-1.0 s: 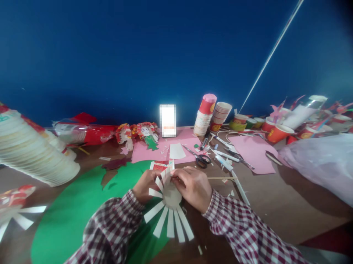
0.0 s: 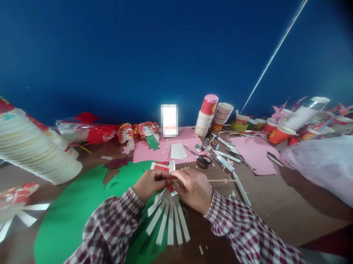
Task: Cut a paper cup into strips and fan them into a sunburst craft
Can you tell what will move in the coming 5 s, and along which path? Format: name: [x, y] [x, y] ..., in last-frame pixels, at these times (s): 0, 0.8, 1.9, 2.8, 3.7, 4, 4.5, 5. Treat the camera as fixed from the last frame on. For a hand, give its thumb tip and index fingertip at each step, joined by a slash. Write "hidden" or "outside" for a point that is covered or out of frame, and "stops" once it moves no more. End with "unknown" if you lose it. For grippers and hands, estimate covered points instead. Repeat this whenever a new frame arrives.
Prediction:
paper cup cut into fanned strips: [169, 202] [172, 202] [176, 199] [174, 207] [171, 203] [172, 191] [177, 187] [175, 188]
thin wooden stick: [208, 180] [208, 180] [209, 183] [206, 181] [205, 171] [195, 151] [192, 151] [190, 153]
left hand: [174, 182]/[174, 181] [174, 180]/[171, 170] [174, 172]/[173, 173] [171, 188]/[172, 191] [169, 184]/[170, 187] [169, 174]/[169, 177] [172, 178]/[168, 181] [170, 181]/[168, 181]
right hand: [177, 182]/[172, 177] [174, 180]/[170, 179] [181, 179]/[177, 178] [172, 186]/[172, 192] [171, 185]/[167, 180] [188, 177]/[181, 171] [190, 158]/[184, 164] [180, 163]/[171, 169]

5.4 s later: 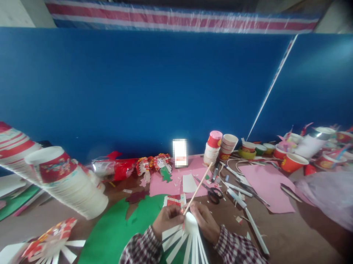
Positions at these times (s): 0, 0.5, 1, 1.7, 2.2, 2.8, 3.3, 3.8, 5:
paper cup cut into fanned strips: [189, 227] [190, 229] [192, 231] [192, 233] [192, 233] [192, 233] [194, 223] [189, 218] [180, 234]
thin wooden stick: [197, 188] [199, 188] [202, 187] [204, 188] [205, 188] [203, 189] [210, 190] [221, 194] [227, 214]
right hand: [192, 205]/[184, 211] [192, 205]/[184, 211] [193, 208]/[185, 214] [192, 208]/[184, 211] [192, 207]/[184, 211] [191, 208]/[184, 211] [195, 199]/[191, 204] [201, 198]/[198, 197] [208, 197]/[196, 196]

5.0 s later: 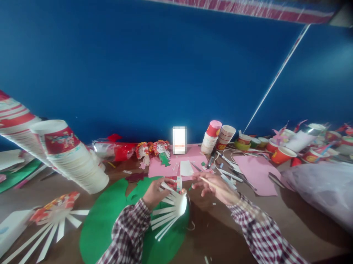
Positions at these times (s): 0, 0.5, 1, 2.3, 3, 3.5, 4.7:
paper cup cut into fanned strips: [176, 207] [180, 222] [184, 214] [177, 204] [177, 207] [175, 206] [180, 225]
thin wooden stick: [221, 190] [214, 205] [208, 220] [206, 220] [202, 224] [208, 213] [202, 179]
left hand: [171, 191]/[174, 184] [179, 201]/[181, 194] [167, 179]/[179, 192] [175, 188]/[172, 190] [174, 184]/[170, 189] [171, 181]/[172, 182] [179, 189]/[181, 195]
right hand: [205, 176]/[194, 175] [177, 202]/[179, 197] [184, 185]/[189, 191] [179, 198]/[180, 191] [177, 195]/[183, 197] [188, 183]/[184, 183] [182, 186]/[179, 185]

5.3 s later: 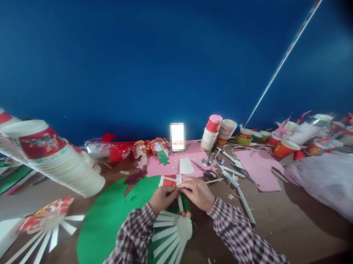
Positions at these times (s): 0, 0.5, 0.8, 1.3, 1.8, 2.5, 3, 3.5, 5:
paper cup cut into fanned strips: [181, 230] [179, 230] [179, 230] [178, 229] [178, 228] [176, 226] [175, 225] [175, 224] [174, 221]
left hand: [180, 191]/[179, 199] [176, 184]/[176, 198] [177, 186]/[176, 199] [179, 189]/[176, 199] [179, 190]/[177, 199] [179, 191]/[178, 195] [177, 191]/[174, 198] [175, 185]/[174, 196] [177, 191]/[176, 194]

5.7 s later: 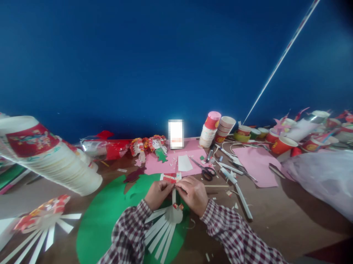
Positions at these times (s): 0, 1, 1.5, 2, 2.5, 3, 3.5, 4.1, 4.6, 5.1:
paper cup cut into fanned strips: [172, 218] [172, 216] [172, 214] [172, 212] [172, 211] [172, 210] [172, 210] [172, 209] [171, 208] [172, 206]
left hand: [175, 185]/[173, 193] [176, 189]/[175, 189] [175, 186]/[173, 193] [174, 184]/[173, 192] [175, 187]/[174, 191] [175, 185]/[175, 192] [175, 184]/[171, 194] [176, 186]/[174, 192] [175, 187]/[172, 179] [175, 184]/[173, 181]

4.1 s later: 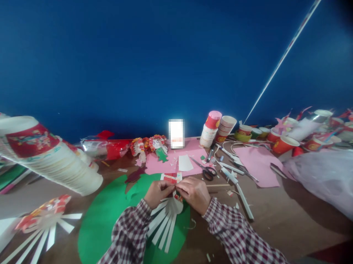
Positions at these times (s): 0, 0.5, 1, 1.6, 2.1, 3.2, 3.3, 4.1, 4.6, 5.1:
paper cup cut into fanned strips: [173, 210] [172, 208] [173, 207] [171, 206] [171, 207] [172, 210] [172, 210] [169, 203] [171, 204] [172, 202]
thin wooden stick: [206, 186] [206, 188] [207, 186] [205, 185] [205, 186] [205, 187] [205, 185] [194, 170] stops
left hand: [176, 186]/[174, 192] [176, 187]/[172, 179] [175, 184]/[174, 181] [176, 187]/[173, 182] [177, 191]/[174, 183] [174, 193]/[175, 198] [174, 192]/[174, 198] [170, 186]/[170, 187] [170, 187]/[167, 189] [171, 186]/[166, 188]
right hand: [178, 188]/[176, 188] [178, 188]/[176, 187] [179, 187]/[177, 189] [178, 189]/[175, 188] [177, 190]/[177, 191] [176, 194]/[178, 194] stops

